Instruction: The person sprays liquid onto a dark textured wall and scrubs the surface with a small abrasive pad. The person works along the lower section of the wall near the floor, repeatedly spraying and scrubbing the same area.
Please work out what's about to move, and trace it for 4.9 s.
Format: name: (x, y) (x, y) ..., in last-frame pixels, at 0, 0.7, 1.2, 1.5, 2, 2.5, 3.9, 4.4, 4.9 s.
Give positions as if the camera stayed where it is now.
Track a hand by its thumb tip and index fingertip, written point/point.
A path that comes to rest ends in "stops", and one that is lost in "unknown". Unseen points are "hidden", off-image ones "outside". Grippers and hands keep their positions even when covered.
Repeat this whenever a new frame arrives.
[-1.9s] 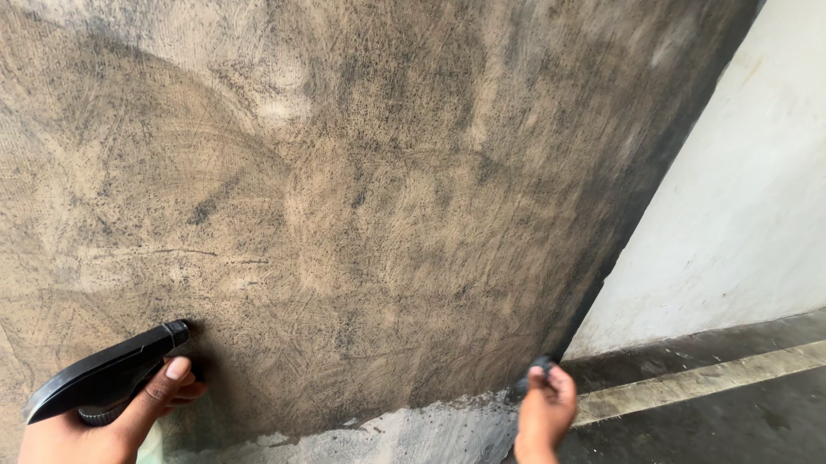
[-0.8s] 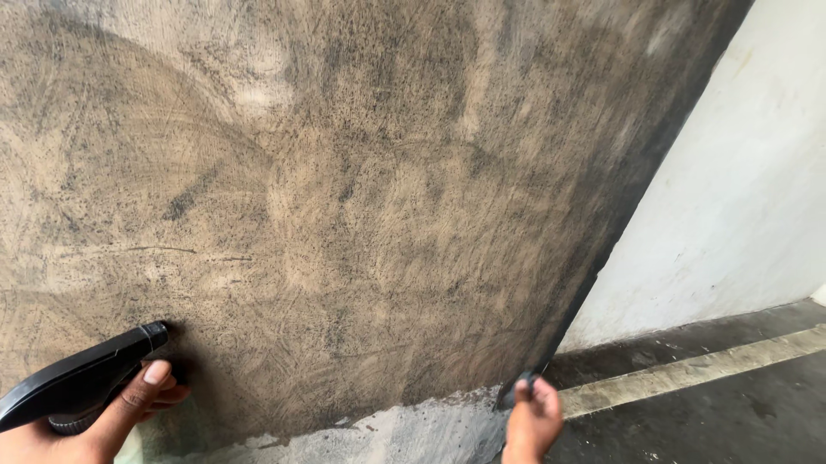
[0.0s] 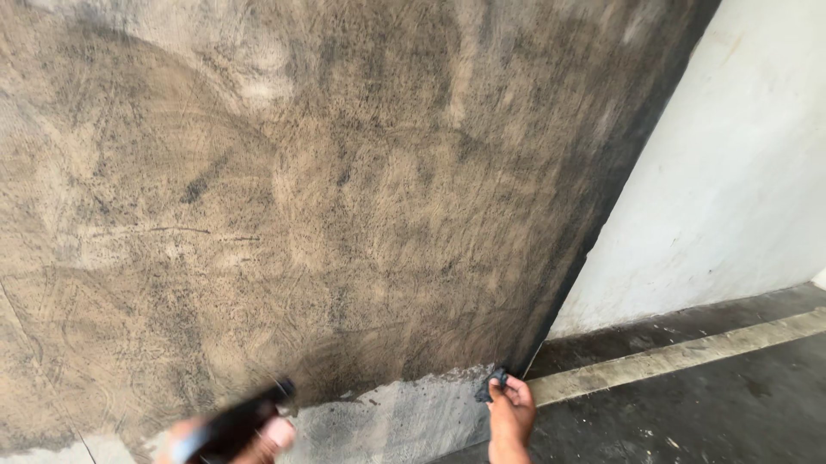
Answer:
green spray bottle with black trigger head: (232, 432) (312, 463) (97, 380) (22, 355) (14, 364) (13, 360) outside (33, 424) outside
small dark abrasive pad: (492, 384) (483, 390) (465, 378) (467, 373) (433, 383) (428, 366) (406, 398) (377, 420) (337, 436)
left hand: (259, 407)/(250, 380) (262, 417)/(255, 383) (170, 367)/(160, 338) (101, 330)/(97, 313) (96, 341)/(100, 320) (95, 343)/(101, 327) (77, 350)/(86, 324) (103, 406)/(112, 376) outside/(74, 440)
right hand: (492, 382)/(498, 379) (480, 388)/(485, 384) (465, 371)/(474, 368) (460, 366)/(467, 364) (431, 374)/(440, 372) (424, 366)/(432, 365) (401, 392)/(409, 394) (370, 408)/(384, 408) (338, 428)/(356, 424)

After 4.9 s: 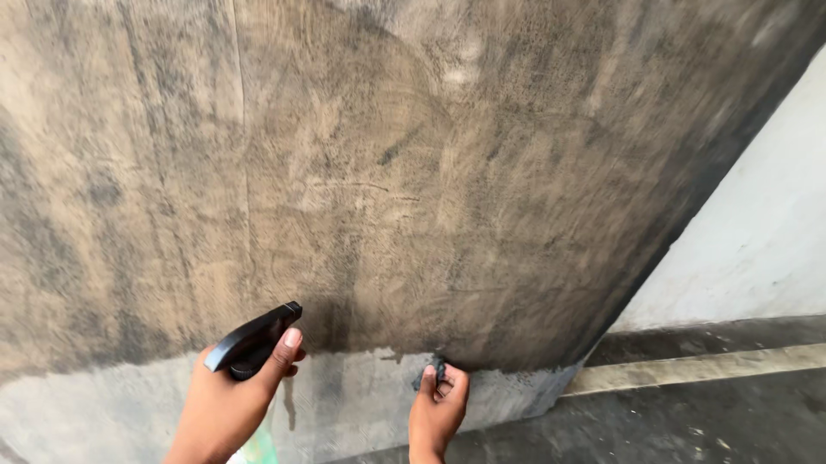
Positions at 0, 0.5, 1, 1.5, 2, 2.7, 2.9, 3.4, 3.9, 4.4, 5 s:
green spray bottle with black trigger head: (252, 351) (237, 334) (273, 426) (254, 440) (165, 401) (99, 320) (93, 321) (90, 323) (101, 331) (104, 345) (106, 357)
small dark abrasive pad: (432, 374) (426, 362) (451, 378) (425, 368) (376, 375) (383, 370) (349, 360) (350, 359) (339, 379) (289, 390) (291, 353)
left hand: (301, 337)/(293, 327) (279, 318)/(271, 307) (326, 432)/(290, 448) (304, 449)/outside (194, 414)/(206, 396) (129, 331)/(146, 310) (124, 331)/(141, 309) (122, 333)/(140, 313) (123, 350)/(144, 322) (136, 351)/(143, 330) (135, 376)/(153, 348)
right hand: (435, 367)/(447, 367) (426, 358)/(436, 358) (454, 372)/(461, 377) (425, 364)/(436, 364) (378, 367)/(387, 366) (373, 363)/(381, 370) (344, 358)/(353, 361) (350, 358)/(360, 361) (334, 366)/(347, 371) (286, 373)/(302, 378) (287, 352)/(301, 353)

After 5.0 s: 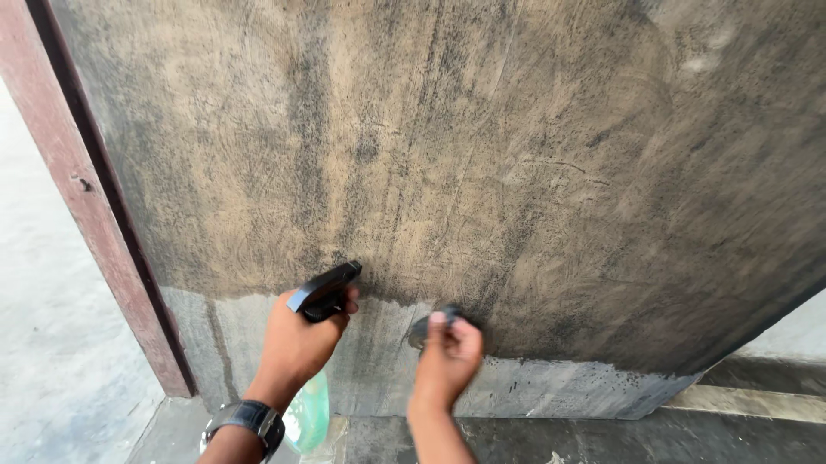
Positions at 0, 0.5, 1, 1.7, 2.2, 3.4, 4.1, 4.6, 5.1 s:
green spray bottle with black trigger head: (325, 296) (315, 369) (316, 359) (291, 332) (285, 327) (263, 330) (260, 330) (310, 336) (360, 328)
small dark abrasive pad: (438, 322) (454, 339) (382, 334) (423, 340) (402, 349) (361, 338) (369, 309) (351, 326) (325, 350)
left hand: (344, 315)/(355, 296) (364, 383)/(327, 391) (360, 371)/(329, 371) (309, 340)/(312, 329) (299, 339)/(303, 329) (278, 337)/(280, 329) (278, 338)/(280, 326) (337, 364)/(341, 341) (396, 324)/(384, 338)
right hand: (435, 321)/(444, 324) (457, 333)/(465, 338) (385, 330)/(397, 335) (419, 327)/(428, 335) (405, 342)/(416, 348) (358, 334)/(369, 339) (369, 309)/(379, 315) (351, 341)/(353, 331) (356, 403)/(386, 310)

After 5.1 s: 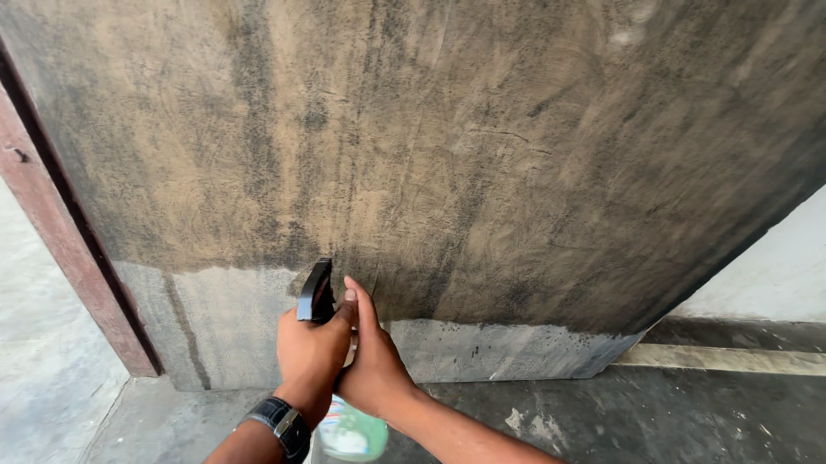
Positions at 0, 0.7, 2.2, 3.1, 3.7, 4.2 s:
green spray bottle with black trigger head: (319, 302) (428, 368) (413, 346) (423, 315) stops
small dark abrasive pad: (286, 326) (251, 361) (212, 349) (295, 318) (290, 321) (296, 309)
left hand: (355, 296)/(344, 310) (254, 383)/(255, 364) (231, 343)/(221, 350) (301, 319)/(287, 319) (294, 320)/(278, 316) (297, 310)/(286, 296)
right hand: (316, 372)/(344, 283) (402, 354)/(397, 338) (379, 355)/(391, 360) (413, 279)/(412, 285) stops

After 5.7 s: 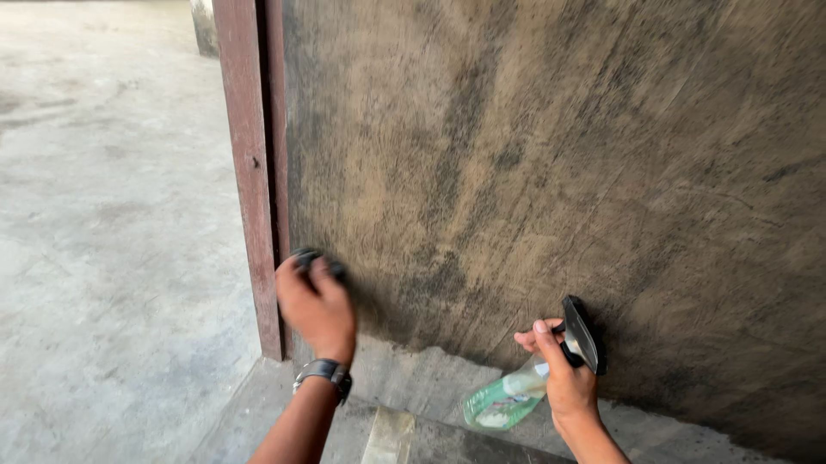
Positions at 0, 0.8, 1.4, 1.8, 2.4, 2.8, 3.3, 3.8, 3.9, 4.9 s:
small dark abrasive pad: (318, 266) (316, 294) (304, 340) (299, 341) (331, 348) (340, 354) (370, 345) (372, 337) (345, 340) (370, 371)
left hand: (318, 265)/(305, 261) (313, 294)/(303, 289) (302, 334)/(286, 334) (297, 338)/(288, 341) (330, 348)/(317, 341) (336, 350)/(320, 349) (367, 345)/(353, 342) (369, 339)/(355, 340) (341, 338)/(327, 344) (367, 368)/(358, 377)

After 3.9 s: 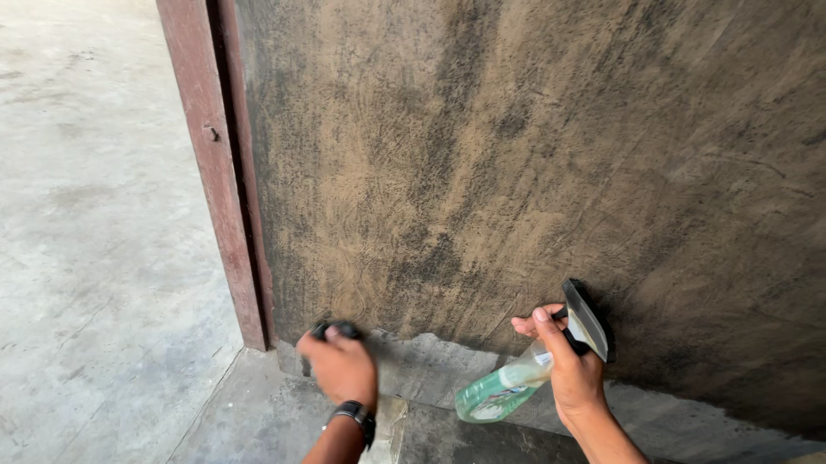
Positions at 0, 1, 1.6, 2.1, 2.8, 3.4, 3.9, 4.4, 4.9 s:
green spray bottle with black trigger head: (537, 361) (543, 361) (543, 447) (569, 449) (569, 400) (575, 399) stops
small dark abrasive pad: (336, 331) (364, 362) (345, 346) (405, 360) (420, 347) (386, 350) (418, 361) (443, 371) (454, 367)
left hand: (330, 330)/(316, 337) (360, 359)/(351, 368) (342, 344)/(326, 346) (404, 359)/(387, 356) (417, 351)/(402, 349) (381, 344)/(367, 352) (415, 353)/(400, 361) (438, 366)/(422, 367) (451, 363)/(436, 362)
right hand: (539, 312)/(536, 315) (543, 313)/(539, 315) (508, 453)/(514, 454) (538, 449)/(543, 430) (536, 391)/(544, 390) stops

